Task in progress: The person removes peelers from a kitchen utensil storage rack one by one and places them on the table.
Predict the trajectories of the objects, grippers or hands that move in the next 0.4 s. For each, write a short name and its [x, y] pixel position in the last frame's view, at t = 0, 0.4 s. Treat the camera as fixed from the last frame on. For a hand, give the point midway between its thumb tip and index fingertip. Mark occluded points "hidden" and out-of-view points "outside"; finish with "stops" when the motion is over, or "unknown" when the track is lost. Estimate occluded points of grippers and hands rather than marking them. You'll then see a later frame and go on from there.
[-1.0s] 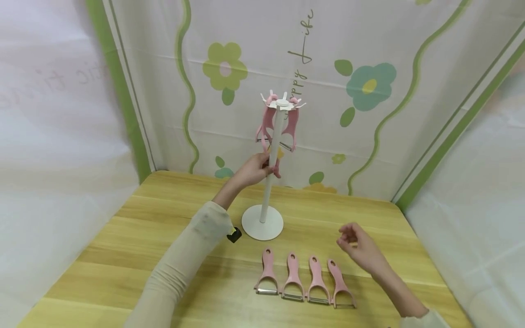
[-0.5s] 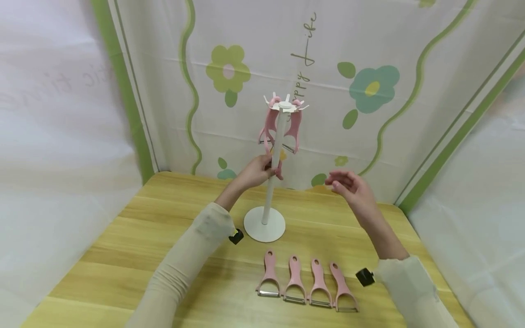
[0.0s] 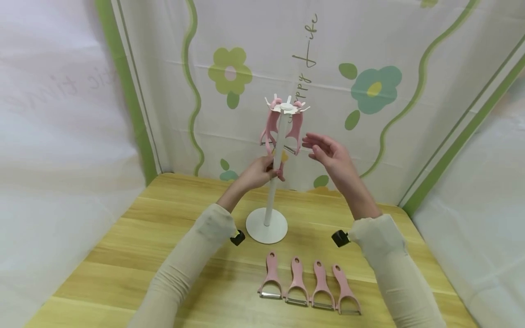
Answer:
right hand: [309, 140] [294, 122]

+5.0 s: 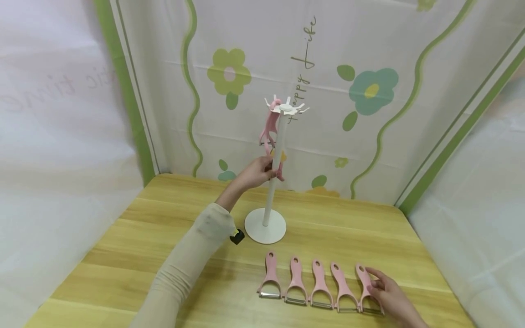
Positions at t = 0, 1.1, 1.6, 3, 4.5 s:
pink peeler: [270, 128] [270, 128] [270, 128] [279, 131] [307, 141]
right hand: [369, 282] [373, 264] [364, 252] [280, 137] [307, 146]

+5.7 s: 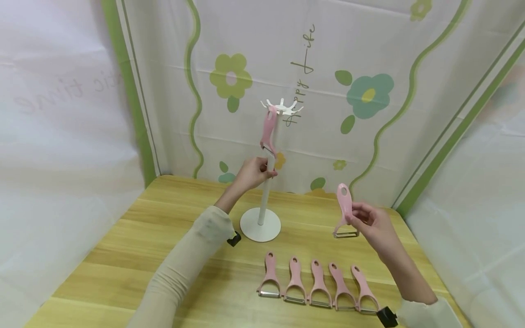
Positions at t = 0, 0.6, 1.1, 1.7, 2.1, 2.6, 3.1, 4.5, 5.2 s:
pink peeler: [346, 211] [361, 242] [378, 261] [387, 282] [392, 286] [385, 289] [384, 289] hidden hidden
right hand: [347, 213] [363, 241] [382, 261] [393, 282] [397, 286] [390, 289] [383, 271] [280, 147] [260, 128]

